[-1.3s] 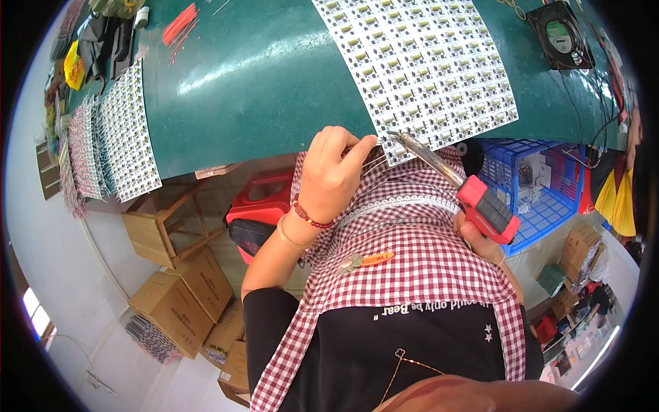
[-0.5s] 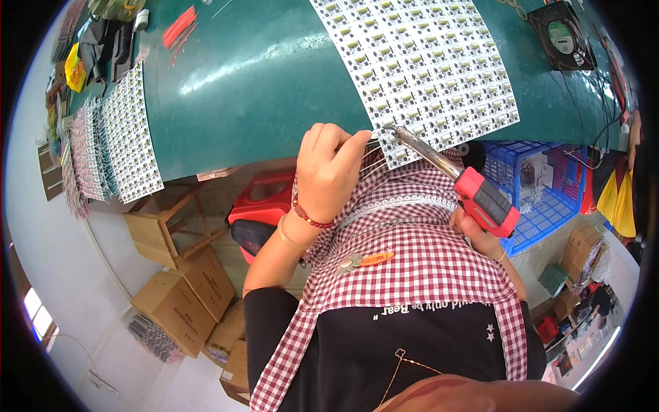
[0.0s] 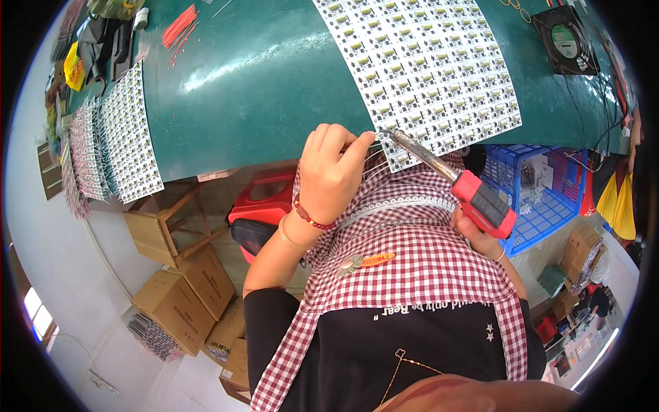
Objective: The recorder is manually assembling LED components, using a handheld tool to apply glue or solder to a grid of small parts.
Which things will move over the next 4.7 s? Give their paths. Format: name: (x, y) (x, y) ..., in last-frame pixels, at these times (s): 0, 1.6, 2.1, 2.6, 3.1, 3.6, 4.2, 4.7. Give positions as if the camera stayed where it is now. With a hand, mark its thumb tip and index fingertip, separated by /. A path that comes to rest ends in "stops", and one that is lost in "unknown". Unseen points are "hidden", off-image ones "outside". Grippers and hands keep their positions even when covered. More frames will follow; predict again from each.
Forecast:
small bunch of white wires: (375, 139) hidden (371, 135) (376, 134) (376, 135) (376, 135) (372, 125) (373, 125)

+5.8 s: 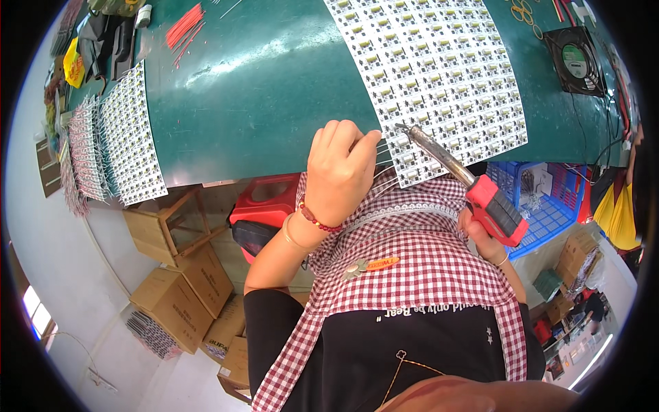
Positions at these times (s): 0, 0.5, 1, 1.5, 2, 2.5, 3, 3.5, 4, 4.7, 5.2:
small bunch of white wires: (381, 136) (381, 136) (381, 136) (369, 143) (379, 130) (382, 131) (382, 132) (382, 131) (377, 124) (378, 123) (373, 122)
left hand: (367, 142)/(375, 136) (366, 142)/(374, 136) (367, 142)/(374, 136) (354, 146)/(360, 141) (363, 135)/(369, 131) (366, 135)/(372, 129) (364, 138)/(374, 130) (364, 138)/(373, 132) (358, 128)/(365, 123) (363, 128)/(368, 124) (356, 124)/(363, 118)

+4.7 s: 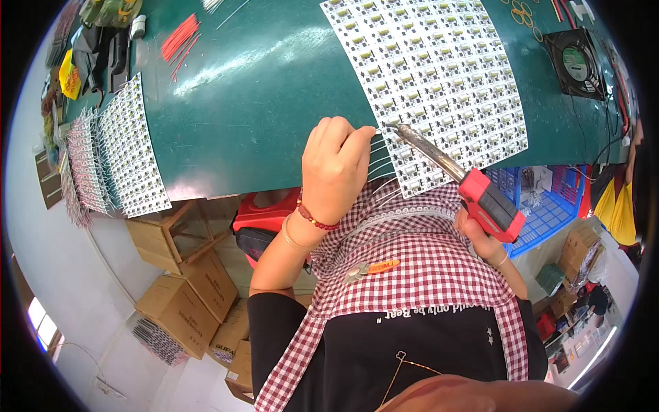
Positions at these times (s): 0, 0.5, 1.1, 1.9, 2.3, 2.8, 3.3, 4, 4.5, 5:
red soldering gun: (481, 196) (484, 190) (477, 190) (486, 187) (475, 180) (479, 187) (483, 184) (482, 182) (479, 188) (479, 189)
small bunch of white wires: (377, 131) (371, 131) (378, 127) (367, 125) (373, 116) (374, 118) (359, 121) (370, 122) stops
left hand: (361, 136)/(367, 133) (355, 133)/(361, 127) (360, 132)/(368, 126) (358, 128)/(362, 123) (358, 123)/(366, 117) (360, 124)/(367, 119) (342, 128)/(351, 120) (360, 130)/(361, 127) (362, 131)/(366, 126) (362, 133)/(367, 126)
right hand: (457, 224)/(459, 215) (462, 221)/(460, 208) (456, 220)/(457, 211) (464, 217)/(461, 201) (456, 211)/(453, 200) (455, 219)/(455, 207) (461, 213)/(459, 201) (461, 214)/(458, 204) (457, 218)/(457, 209) (456, 220)/(457, 213)

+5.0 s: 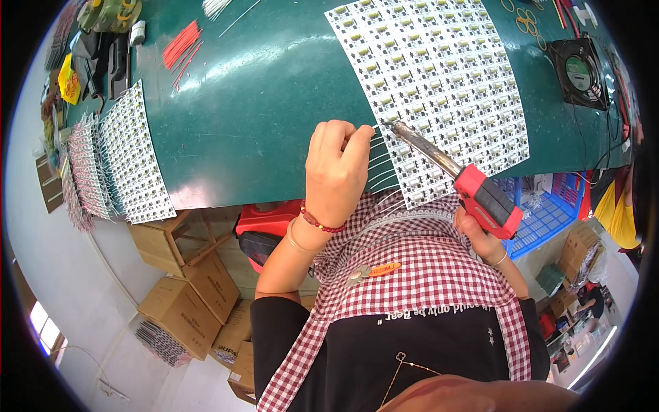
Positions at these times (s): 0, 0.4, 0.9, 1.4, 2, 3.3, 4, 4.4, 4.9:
red soldering gun: (478, 191) (480, 194) (477, 191) (477, 185) (477, 187) (490, 182) (474, 182) (481, 183) (475, 175)
small bunch of white wires: (375, 128) (376, 128) (376, 129) (372, 123) (374, 122) (368, 123) (371, 114) (370, 114) (369, 108)
left hand: (362, 138)/(367, 131) (363, 140)/(370, 132) (360, 141)/(371, 132) (359, 133)/(363, 126) (363, 131)/(366, 125) (358, 127)/(360, 122) (361, 120)/(362, 116) (361, 119)/(363, 117) (359, 112)/(358, 111)
right hand: (456, 222)/(456, 214) (456, 224)/(457, 211) (455, 223)/(457, 211) (460, 216)/(458, 193) (454, 219)/(455, 204) (466, 215)/(464, 194) (453, 215)/(455, 200) (457, 215)/(458, 205) (456, 208)/(456, 188)

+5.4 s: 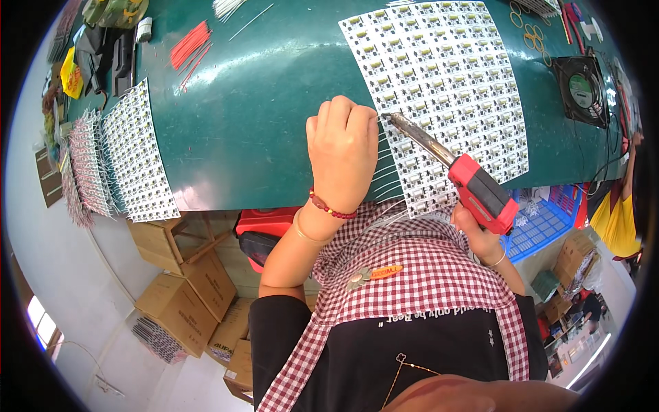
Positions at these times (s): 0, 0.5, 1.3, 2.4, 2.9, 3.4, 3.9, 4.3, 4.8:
red soldering gun: (473, 182) (475, 182) (523, 175) (570, 180) (549, 125) (522, 122) (502, 147) (494, 152) (482, 163)
small bunch of white wires: hidden hidden hidden outside (468, 149) (469, 159) (460, 174) (452, 181) (443, 191)
left hand: (367, 118)/(368, 119) (370, 119)/(371, 120) (356, 123)/(355, 125) outside (459, 145)/(463, 149) (457, 164)/(459, 157) (452, 178)/(447, 177) (446, 183)/(443, 182) (432, 197)/(435, 193)
right hand: (451, 215)/(453, 205) (455, 216)/(454, 203) (504, 202)/(495, 171) (557, 196)/(543, 165) (521, 148)/(518, 120) (490, 158)/(489, 123) (466, 181)/(473, 166) (458, 187)/(467, 172) (448, 197)/(455, 185)

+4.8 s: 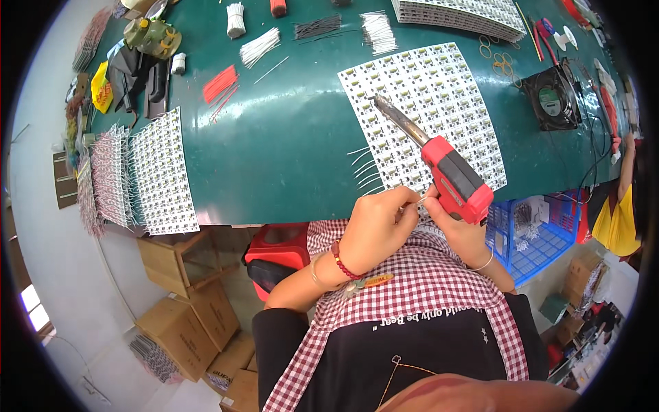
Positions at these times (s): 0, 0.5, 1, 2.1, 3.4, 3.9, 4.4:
red soldering gun: (451, 173) (470, 172) (458, 187) (458, 185) (457, 173) (453, 176) (463, 172)
small bunch of white wires: (420, 201) (372, 164) (366, 145) (365, 141) (362, 131) stops
left hand: (411, 207)/(413, 203) (366, 165)/(366, 161) (353, 155)/(362, 143) (350, 151)/(362, 139) (346, 141)/(356, 130) stops
right hand: (425, 206)/(429, 195) (439, 200)/(438, 194) (440, 214)/(444, 199) (440, 215)/(443, 196) (439, 202)/(443, 192) (435, 205)/(439, 193) (447, 199)/(444, 181)

